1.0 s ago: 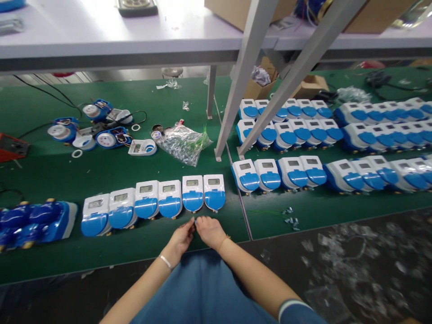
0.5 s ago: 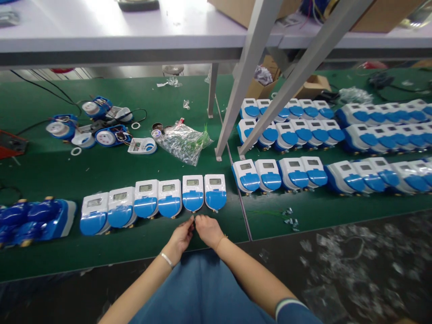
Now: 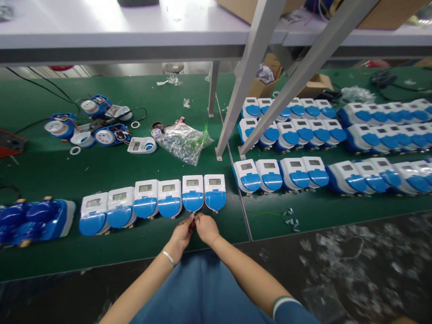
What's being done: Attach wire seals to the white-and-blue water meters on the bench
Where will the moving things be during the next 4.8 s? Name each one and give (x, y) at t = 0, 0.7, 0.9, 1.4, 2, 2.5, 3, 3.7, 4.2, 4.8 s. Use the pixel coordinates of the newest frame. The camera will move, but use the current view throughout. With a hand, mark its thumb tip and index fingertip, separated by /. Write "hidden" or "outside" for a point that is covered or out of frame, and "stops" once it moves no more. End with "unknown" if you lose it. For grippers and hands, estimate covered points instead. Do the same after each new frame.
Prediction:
white-and-blue water meter: (192, 193) (192, 193) (192, 193) (194, 191) (194, 192) (194, 192) (195, 191) (210, 183) stops
white-and-blue water meter: (215, 192) (215, 192) (215, 192) (215, 192) (215, 192) (215, 192) (221, 185) (230, 174) (233, 172) (233, 172)
green wire seal: (285, 212) (285, 212) (285, 212) (280, 205) (283, 202) (250, 209) (244, 202) (236, 194) (243, 206) (252, 222)
left hand: (194, 214)/(193, 217) (193, 214)/(192, 216) (194, 213)/(190, 211) (199, 206)/(197, 205) (194, 221)/(189, 220) (197, 198)/(194, 196) (199, 197)/(192, 192) (215, 188)/(206, 182) (199, 208)/(188, 202) (218, 234)/(216, 218)
right hand: (196, 217)/(195, 222) (198, 215)/(195, 222) (236, 220)/(233, 219) (283, 208)/(280, 204) (287, 205)/(282, 202) (259, 205)/(254, 203) unknown

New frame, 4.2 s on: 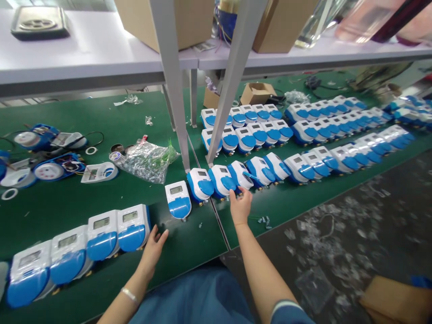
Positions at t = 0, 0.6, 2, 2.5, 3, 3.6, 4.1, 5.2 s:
green wire seal: (209, 217) (220, 234) (105, 285) (116, 273) (113, 272) (114, 271) (118, 265) (113, 274)
left hand: (167, 230)/(158, 225) (192, 252)/(190, 235) (113, 291)/(122, 304) (136, 255)/(139, 249) (135, 253)/(138, 249) (135, 253)/(138, 248) (135, 256)/(135, 261) (125, 268)/(129, 260)
right hand: (234, 191)/(240, 189) (223, 233)/(221, 226) (144, 255)/(145, 251) (135, 256)/(135, 257) (133, 258)/(132, 259) (134, 254)/(134, 255) (135, 251)/(140, 250) (138, 255)/(144, 254)

